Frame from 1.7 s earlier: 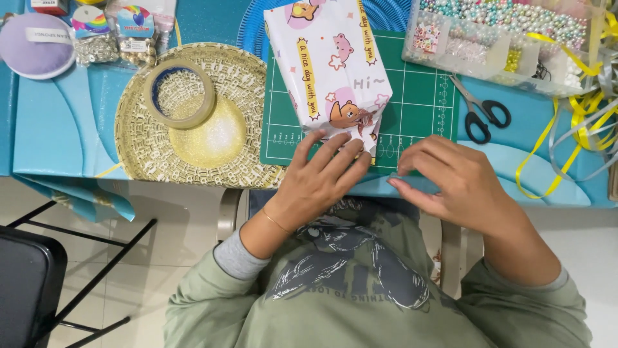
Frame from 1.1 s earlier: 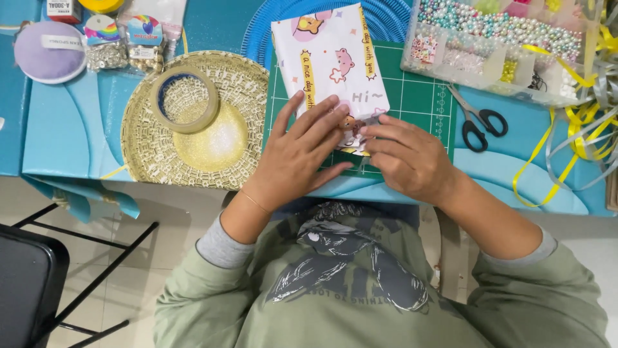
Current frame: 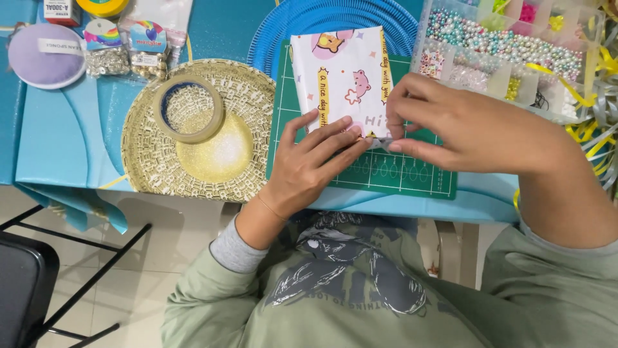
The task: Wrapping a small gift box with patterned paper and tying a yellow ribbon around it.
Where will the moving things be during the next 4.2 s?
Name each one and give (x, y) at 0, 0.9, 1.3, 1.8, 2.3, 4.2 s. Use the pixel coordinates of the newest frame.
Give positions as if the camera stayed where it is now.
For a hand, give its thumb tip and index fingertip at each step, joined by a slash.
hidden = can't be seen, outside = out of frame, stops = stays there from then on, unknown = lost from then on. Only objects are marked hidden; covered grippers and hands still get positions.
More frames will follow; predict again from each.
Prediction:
gift box wrapped in bear-patterned paper: (342, 85) (311, 65) (322, 55) (345, 37) (355, 64) (447, 25)
left hand: (352, 148)/(369, 141) (352, 142)/(363, 137) (353, 139)/(366, 132) (352, 142)/(364, 135) (275, 104)/(291, 47) unknown
right hand: (397, 151)/(399, 137) (370, 130)/(386, 126) (375, 131)/(381, 110) (368, 128)/(383, 110) (376, 163)/(374, 133) outside

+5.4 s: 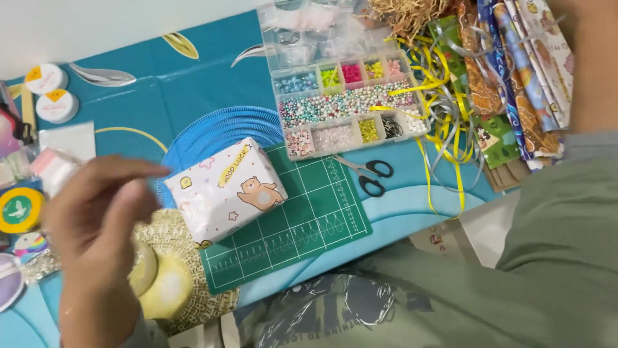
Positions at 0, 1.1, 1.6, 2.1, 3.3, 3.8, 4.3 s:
gift box wrapped in bear-patterned paper: (226, 189) (226, 189) (226, 189) (226, 189) (226, 189) (175, 268) (185, 249)
long yellow ribbon: hidden outside outside (259, 195) (256, 240) (246, 240) (239, 241)
left hand: (143, 177)/(161, 173) outside unknown
right hand: outside/(517, 2) (552, 21)/(545, 30) outside (424, 96)/(429, 99) (290, 207)/(293, 195) (270, 228)/(240, 153) (276, 217)/(246, 157)

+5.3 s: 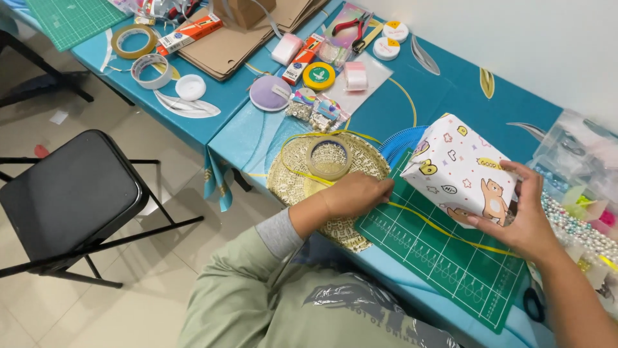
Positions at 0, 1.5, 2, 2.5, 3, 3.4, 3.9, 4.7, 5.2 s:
gift box wrapped in bear-patterned paper: (460, 171) (456, 197) (449, 199) (482, 197) (572, 224) (544, 212) (428, 190) (427, 191) (437, 187)
long yellow ribbon: (425, 219) (403, 207) (398, 205) (416, 206) (410, 202) (424, 202) (354, 167) (469, 176) (459, 152)
left hand: (387, 200)/(383, 195) (383, 190)/(375, 188) (386, 203)/(379, 191) (386, 191)/(375, 193) (319, 164)/(315, 150) (396, 197)/(406, 201) (379, 213)/(382, 199) (381, 187)/(371, 164) (404, 214)/(372, 204)
right hand: (471, 223)/(506, 166) (440, 239)/(499, 210) (431, 235)/(490, 215) (456, 234)/(529, 225) (530, 258)/(616, 264) (504, 246)/(590, 248) (426, 240)/(464, 214) (489, 169)/(483, 176) (444, 169)/(452, 160)

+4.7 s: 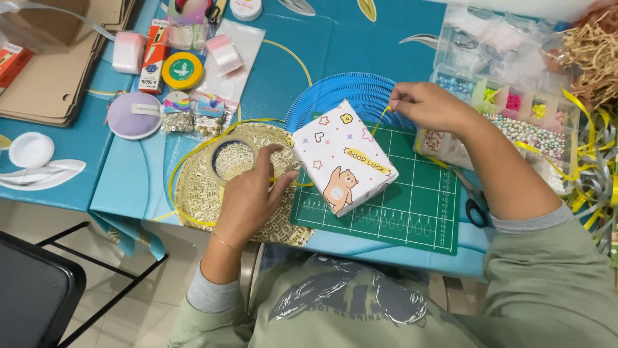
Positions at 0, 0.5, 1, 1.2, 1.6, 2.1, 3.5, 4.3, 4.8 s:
gift box wrapped in bear-patterned paper: (344, 157) (352, 147) stops
long yellow ribbon: (379, 122) (360, 99) (350, 155) (353, 140) (367, 133) (367, 130) (361, 138) (355, 141) (342, 132)
left hand: (296, 174)/(278, 152) (332, 187)/(298, 192) (362, 120)/(346, 131) (377, 58)/(354, 79) (349, 96)/(354, 80) (352, 152)/(351, 147) (345, 192)/(338, 179) (341, 180)/(340, 183) (323, 159)/(324, 158)
right hand: (396, 103)/(395, 112) (354, 123)/(359, 109) (361, 93)/(362, 111) (358, 134)/(346, 123) (367, 103)/(368, 127) (382, 76)/(373, 100) (387, 114)/(373, 104) (376, 128)/(383, 128) (381, 136)/(383, 141)

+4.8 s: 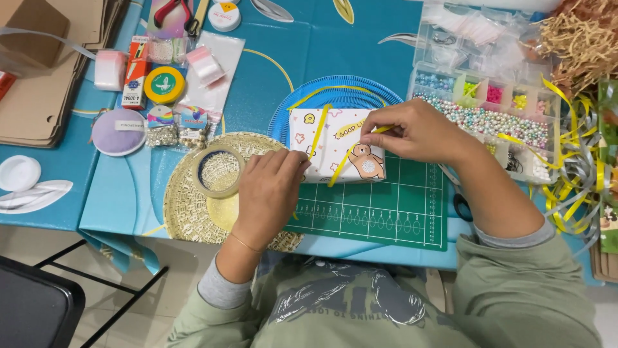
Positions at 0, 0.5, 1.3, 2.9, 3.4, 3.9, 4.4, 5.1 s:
long yellow ribbon: (323, 135) (325, 138) (357, 211) hidden (338, 150) (342, 157) (332, 157) (350, 139)
left hand: (306, 163)/(306, 163) (304, 176)/(303, 177) (243, 135)/(241, 137) unknown
right hand: (362, 137)/(364, 141) (365, 122)/(364, 127) (380, 194)/(373, 191) (372, 167)/(359, 152) (337, 193)/(333, 179) (354, 212)/(356, 204) (343, 198)/(344, 198) (365, 182)/(369, 181)

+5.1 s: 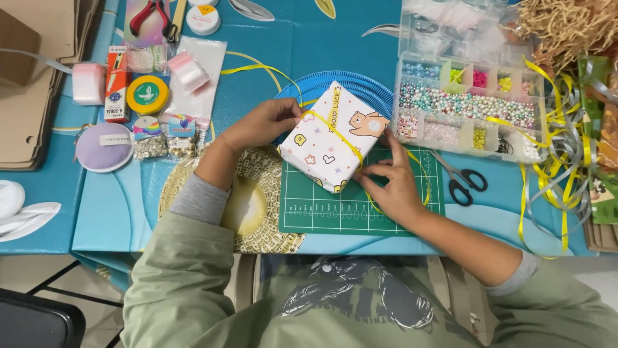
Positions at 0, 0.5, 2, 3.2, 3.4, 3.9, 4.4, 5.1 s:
gift box wrapped in bear-patterned paper: (334, 136) (320, 153) (331, 191) (305, 182) stops
long yellow ribbon: (338, 134) (309, 160) (344, 110) (300, 161) (307, 164) (319, 154) (313, 148) (304, 175)
left hand: (302, 122)/(303, 122) (298, 126)/(301, 127) (279, 210)/(287, 215) (315, 120)/(307, 133) (328, 98)/(334, 114) (314, 168)/(302, 155) (294, 106)/(297, 122) (291, 94)/(302, 111)
right hand: (356, 176)/(361, 175) (348, 183)/(351, 181) (371, 175)/(382, 182) (313, 158)/(306, 162) (322, 143)/(316, 150) (308, 155)/(302, 148) (328, 159)/(316, 152) (306, 235)/(296, 218)

